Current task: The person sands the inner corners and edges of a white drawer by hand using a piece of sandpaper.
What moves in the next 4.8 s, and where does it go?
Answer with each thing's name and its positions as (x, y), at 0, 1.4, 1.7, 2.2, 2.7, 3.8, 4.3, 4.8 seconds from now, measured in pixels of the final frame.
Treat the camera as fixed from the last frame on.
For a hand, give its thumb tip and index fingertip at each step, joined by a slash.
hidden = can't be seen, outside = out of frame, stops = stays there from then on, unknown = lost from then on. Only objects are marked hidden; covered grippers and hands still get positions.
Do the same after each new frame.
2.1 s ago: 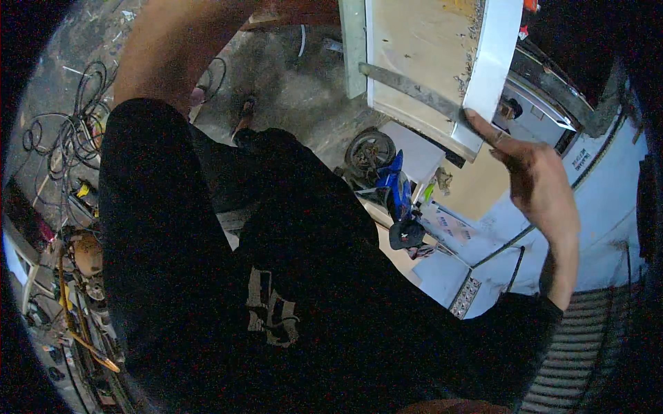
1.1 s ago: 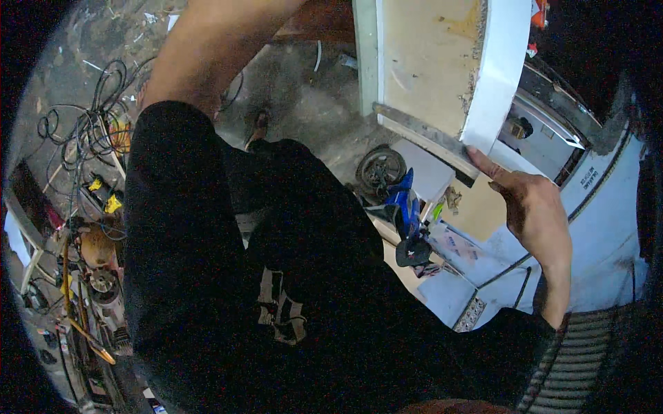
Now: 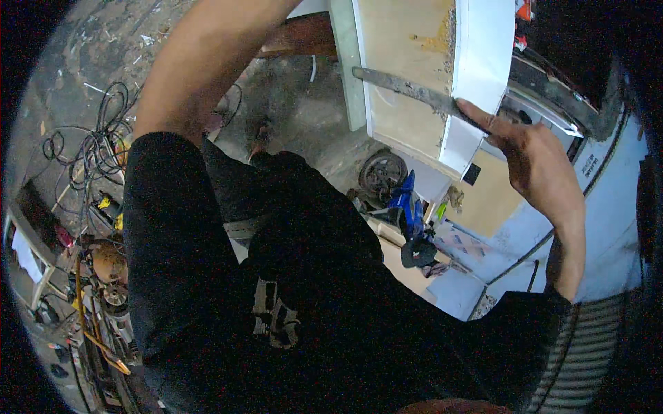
flat metal file with red handle: (430, 97) hidden (328, 179) (329, 164) (334, 169) (327, 187) (328, 181) (393, 186)
left hand: outside (387, 97)/(407, 63) (388, 21)/(374, 13) (405, 77)/(368, 91) (401, 82)/(376, 94) (402, 73)/(375, 85) (412, 116)/(408, 97) (407, 158)/(419, 135)
right hand: (510, 148)/(474, 111) (313, 204)/(307, 206) (325, 179)/(320, 184) (331, 168)/(326, 174) (339, 167)/(333, 175) (323, 189)/(316, 194) (322, 185)/(315, 187) (402, 179)/(394, 169)

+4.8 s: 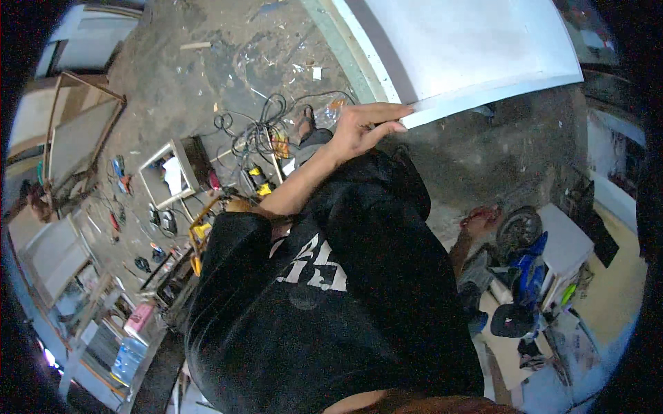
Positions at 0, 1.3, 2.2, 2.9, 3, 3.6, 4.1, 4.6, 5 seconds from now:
flat metal file with red handle: (484, 215) (428, 103) (420, 96) (409, 89) (407, 91) (395, 85) (403, 89) (397, 91) (386, 90)
left hand: (400, 130)/(406, 109) (394, 130)/(427, 128) (386, 120)/(410, 109) (387, 124)/(428, 121) (385, 123)/(423, 118) (381, 119)/(437, 119) (385, 119)/(430, 117) (384, 123)/(431, 118) (380, 122)/(437, 120)
right hand: (496, 211)/(486, 196) (388, 128)/(387, 125) (382, 125)/(380, 127) (380, 120)/(372, 128) (378, 118)/(372, 124) (371, 120)/(369, 121) (381, 121)/(378, 123) (376, 119)/(376, 117) (372, 122)/(374, 122)

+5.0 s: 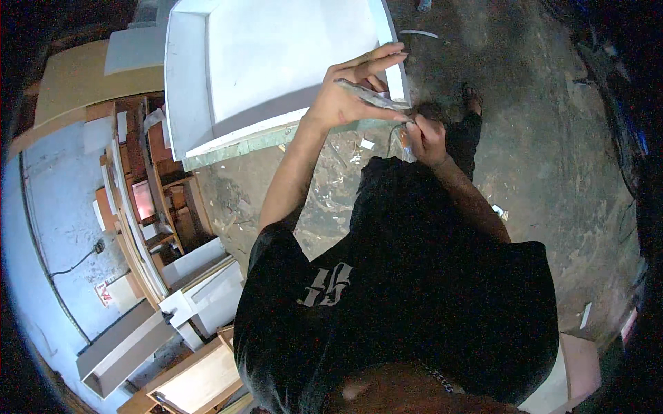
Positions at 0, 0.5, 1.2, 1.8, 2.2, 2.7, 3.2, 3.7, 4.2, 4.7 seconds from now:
flat metal file with red handle: (378, 99) (382, 98) (510, 102) (505, 36) outside outside (432, 45) (385, 39) (390, 46) (398, 60)
left hand: (400, 120)/(405, 61) (402, 114)/(405, 65) (394, 111)/(385, 78) (388, 102)/(377, 106) (398, 108)/(382, 110) (368, 96)/(351, 85) (374, 55)/(416, 2) (366, 43)/(392, 30) (363, 40)/(405, 32) (375, 35)/(409, 30)
right hand: (408, 123)/(410, 121) (407, 117)/(412, 117) (510, 126)/(505, 135) (520, 55)/(517, 63) (510, 17)/(507, 26) outside (438, 68)/(438, 55) (373, 79)/(400, 48) (394, 78)/(401, 60) (392, 87)/(402, 79)

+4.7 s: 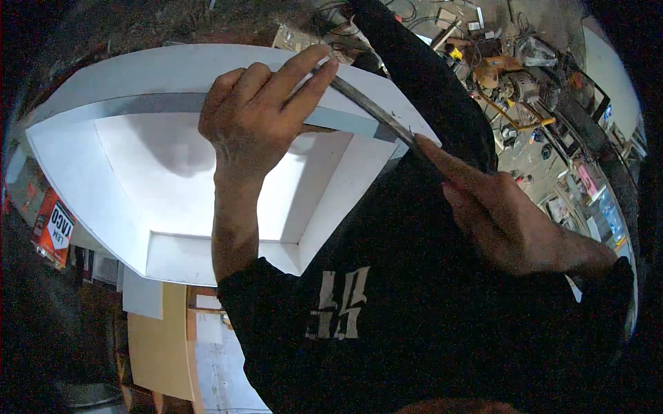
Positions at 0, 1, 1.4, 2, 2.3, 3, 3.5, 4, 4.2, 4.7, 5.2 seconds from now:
flat metal file with red handle: (392, 123) (397, 111) (397, 114) (402, 109) (431, 79) (402, 116) (404, 98) (460, 1) outside outside outside
left hand: (306, 99)/(328, 61) (311, 82)/(332, 63) (308, 92)/(337, 60) (309, 94)/(336, 59) (318, 105)/(329, 57) (307, 97)/(326, 59) (313, 90)/(329, 50) (393, 138)/(366, 78) (426, 130)/(395, 95) (386, 113)/(357, 125) (331, 100)/(323, 120)
right hand: (450, 186)/(419, 138) (449, 163)/(420, 119) (453, 174)/(425, 128) (455, 165)/(429, 126) (477, 147)/(453, 113) (457, 176)/(431, 129) (452, 140)/(427, 99) (467, 25)/(452, 7) outside outside outside

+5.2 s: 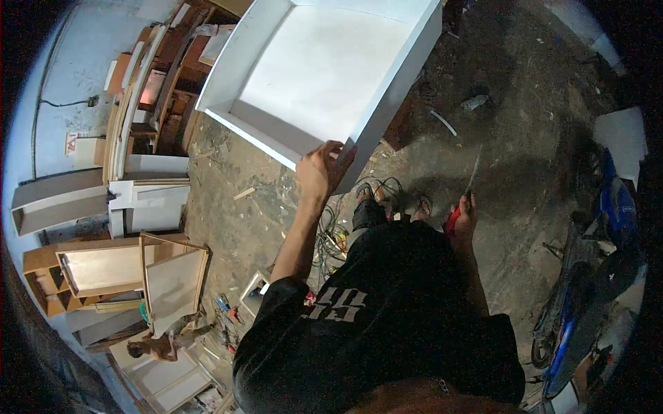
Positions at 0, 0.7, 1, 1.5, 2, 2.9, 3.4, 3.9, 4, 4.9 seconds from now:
flat metal file with red handle: (469, 186) (514, 201) (514, 205) (501, 144) (503, 65) outside outside outside outside outside
small strip of edge banding: hidden hidden hidden hidden hidden (440, 24) (441, 22) (438, 21) (441, 20) (398, 7)
left hand: (354, 151)/(341, 145) (357, 137)/(349, 130) (349, 158)/(346, 141) (364, 146)/(354, 141) (418, 85)/(404, 70) (442, 22)/(436, 23) (442, 21)/(435, 22) (439, 18)/(434, 21) (439, 17)/(435, 20) (403, 6)/(405, 11)
right hand: (467, 196)/(470, 188) (511, 211)/(504, 203) (505, 210)/(505, 203) (496, 155)/(488, 148) (497, 86)/(503, 76) (462, 9)/(455, 2) (455, 3)/outside (454, 4)/outside (454, 3)/outside (448, 1)/outside

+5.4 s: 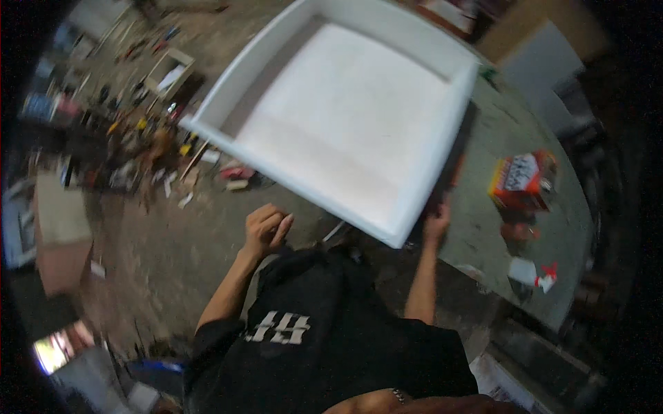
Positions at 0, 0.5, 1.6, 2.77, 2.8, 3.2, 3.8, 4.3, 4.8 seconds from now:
small strip of edge banding: hidden hidden hidden (183, 191) (180, 193) (159, 193) (173, 117) (191, 65) outside
left hand: (285, 217)/(279, 223) (220, 280)/(222, 273) (163, 230)/(169, 227) (172, 195)/(178, 197) (172, 195)/(178, 196) (154, 182)/(160, 188) (158, 138)/(163, 144) (193, 61)/(193, 65) outside
right hand: (431, 208)/(439, 199) (321, 234)/(331, 230) (236, 287)/(247, 280) (201, 267)/(209, 262) (202, 260)/(209, 256) (167, 182)/(172, 176) (189, 134)/(187, 136) (243, 46)/(248, 44) outside

